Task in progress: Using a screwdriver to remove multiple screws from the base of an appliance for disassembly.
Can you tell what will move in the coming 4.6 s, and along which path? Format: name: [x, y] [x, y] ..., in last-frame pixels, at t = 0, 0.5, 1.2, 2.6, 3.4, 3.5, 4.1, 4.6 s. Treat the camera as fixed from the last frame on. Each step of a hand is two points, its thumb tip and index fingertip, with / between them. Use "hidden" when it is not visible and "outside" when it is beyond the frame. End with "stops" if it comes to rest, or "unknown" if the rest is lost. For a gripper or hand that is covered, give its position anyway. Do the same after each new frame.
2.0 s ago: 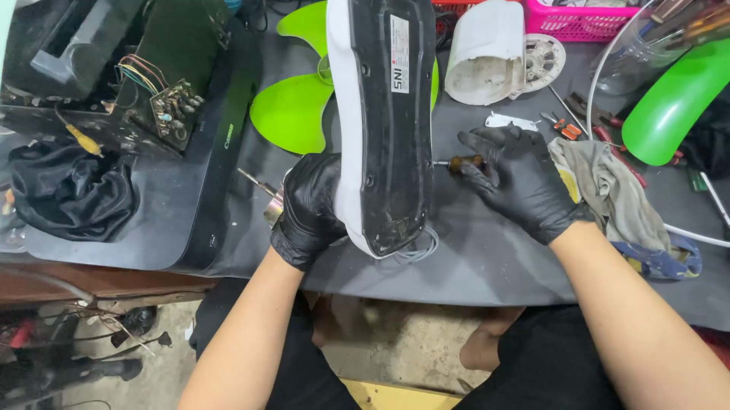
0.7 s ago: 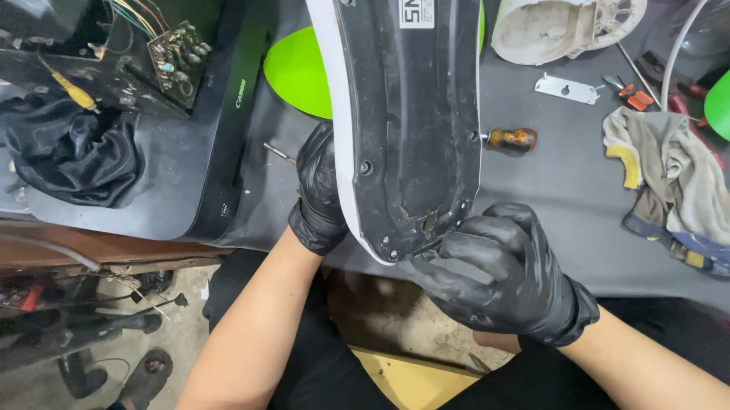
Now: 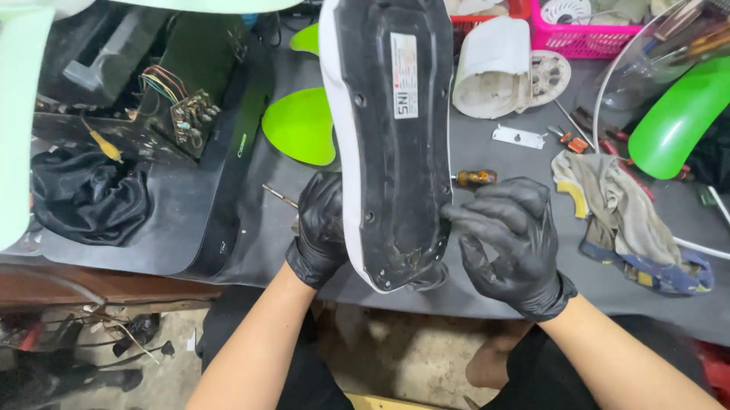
white fan base with black underside: [390, 142] [445, 159] [460, 153] [386, 132] [398, 155] [398, 155] [407, 136] [405, 153]
stubby amber-handled screwdriver: [473, 178] [473, 178] [473, 178] [481, 165] [488, 211] [490, 209] [482, 216] [479, 222]
left hand: [382, 214]/[373, 185] [426, 235]/[414, 206] [427, 228]/[429, 180] [369, 267]/[363, 207] [373, 222]/[360, 195] [369, 218]/[356, 196] [411, 242]/[370, 197] [406, 253]/[371, 210]
right hand: [464, 229]/[452, 219] [484, 202]/[466, 204] [465, 196]/[459, 163] [475, 181]/[480, 158] [499, 195]/[493, 178] [496, 198]/[495, 181] [476, 213]/[476, 187] [467, 213]/[468, 194]

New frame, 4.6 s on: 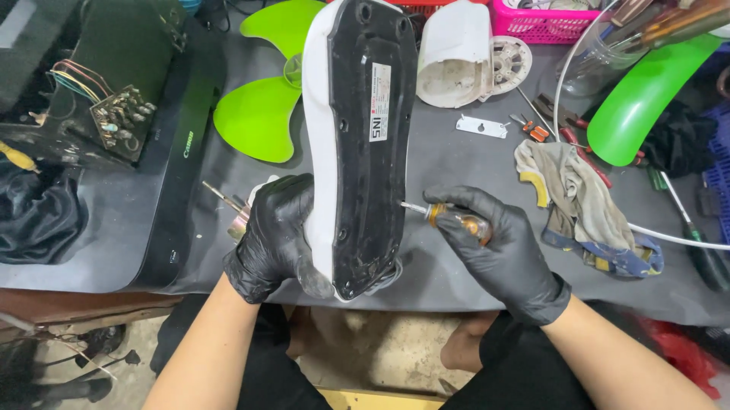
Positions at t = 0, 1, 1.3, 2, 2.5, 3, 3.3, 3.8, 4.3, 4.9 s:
white fan base with black underside: [363, 151] [349, 150] [354, 152] [371, 156] [379, 166] [379, 170] [374, 165] [383, 148] [379, 164] [376, 175]
stubby amber-handled screwdriver: [447, 216] [454, 213] [451, 219] [449, 219] [444, 223] [443, 225] [449, 228] [452, 208] [449, 216] [451, 233]
left hand: [367, 259]/[330, 213] [341, 246]/[322, 209] [345, 254]/[325, 212] [370, 263]/[339, 209] [377, 231]/[345, 218] [377, 244]/[351, 211] [373, 255]/[354, 208] [390, 255]/[392, 170] [417, 217]/[384, 147] [411, 227]/[383, 152]
right hand: [430, 212]/[431, 192] [443, 209]/[439, 190] [435, 224]/[435, 199] [428, 224]/[422, 203] [442, 217]/[430, 212] [436, 223]/[433, 208] [448, 227]/[431, 210] [435, 207]/[425, 192] [448, 201]/[431, 202] [433, 230]/[428, 216]

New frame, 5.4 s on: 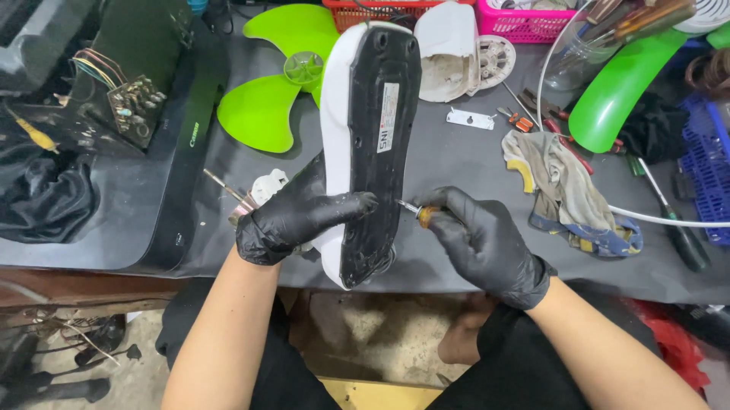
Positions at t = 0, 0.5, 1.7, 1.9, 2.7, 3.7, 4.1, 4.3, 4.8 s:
right hand: [431, 212]/[417, 209] [430, 200]/[418, 198] [431, 214]/[422, 205] [421, 217]/[421, 211] [425, 208]/[413, 201] [421, 208]/[417, 198] [416, 232]/[409, 216] [433, 205]/[415, 199] [416, 213]/[420, 211]

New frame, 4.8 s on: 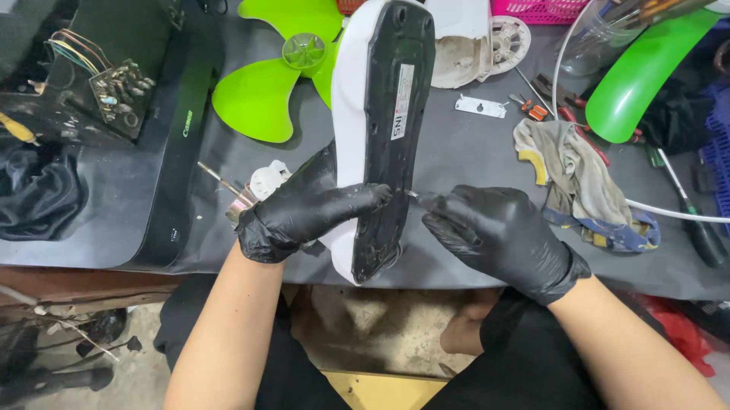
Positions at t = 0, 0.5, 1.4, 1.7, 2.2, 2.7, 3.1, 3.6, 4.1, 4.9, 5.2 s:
white fan base with black underside: [381, 143] [376, 151] [377, 151] [379, 149] [377, 150] [377, 149] [376, 151] [378, 153] [381, 154] [373, 151] [366, 144]
stubby amber-handled screwdriver: [441, 207] [450, 205] [451, 216] [447, 211] [448, 213] [450, 216] [452, 215] [450, 220] [450, 213] [445, 214] [440, 211]
left hand: [416, 193]/[391, 134] [422, 201]/[388, 136] [408, 199]/[387, 139] [411, 196]/[389, 140] [412, 199]/[390, 138] [401, 202]/[386, 142] [400, 204]/[385, 136] [411, 202]/[393, 141] [418, 210]/[395, 140] [406, 201]/[381, 131] [410, 195]/[381, 130]
right hand: [427, 211]/[431, 209] [434, 201]/[431, 192] [445, 206]/[426, 192] [448, 198]/[431, 195] [457, 200]/[440, 180] [440, 213]/[430, 200] [473, 186]/[432, 197] [441, 224]/[435, 202] [460, 199]/[442, 194] [450, 207]/[435, 173] [438, 214]/[425, 183]

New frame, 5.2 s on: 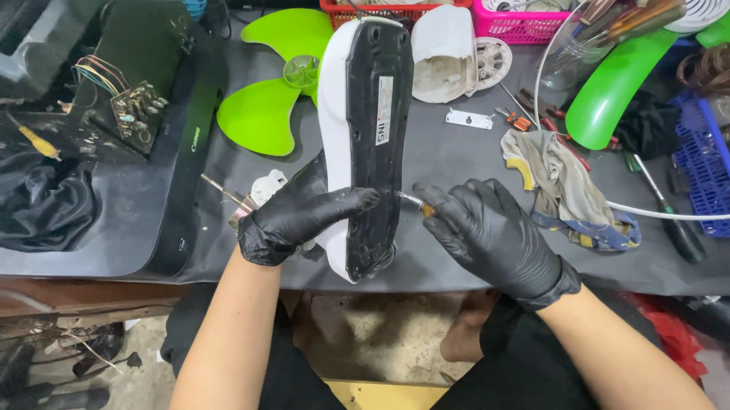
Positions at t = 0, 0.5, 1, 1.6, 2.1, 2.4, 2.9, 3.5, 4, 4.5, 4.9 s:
right hand: [432, 214]/[419, 185] [443, 208]/[436, 189] [434, 210]/[431, 188] [432, 212]/[430, 193] [446, 207]/[438, 183] [437, 199]/[429, 181] [444, 200]/[442, 180] [446, 196]/[431, 192] [432, 209]/[430, 186] [425, 206]/[431, 176] [447, 201]/[445, 172]

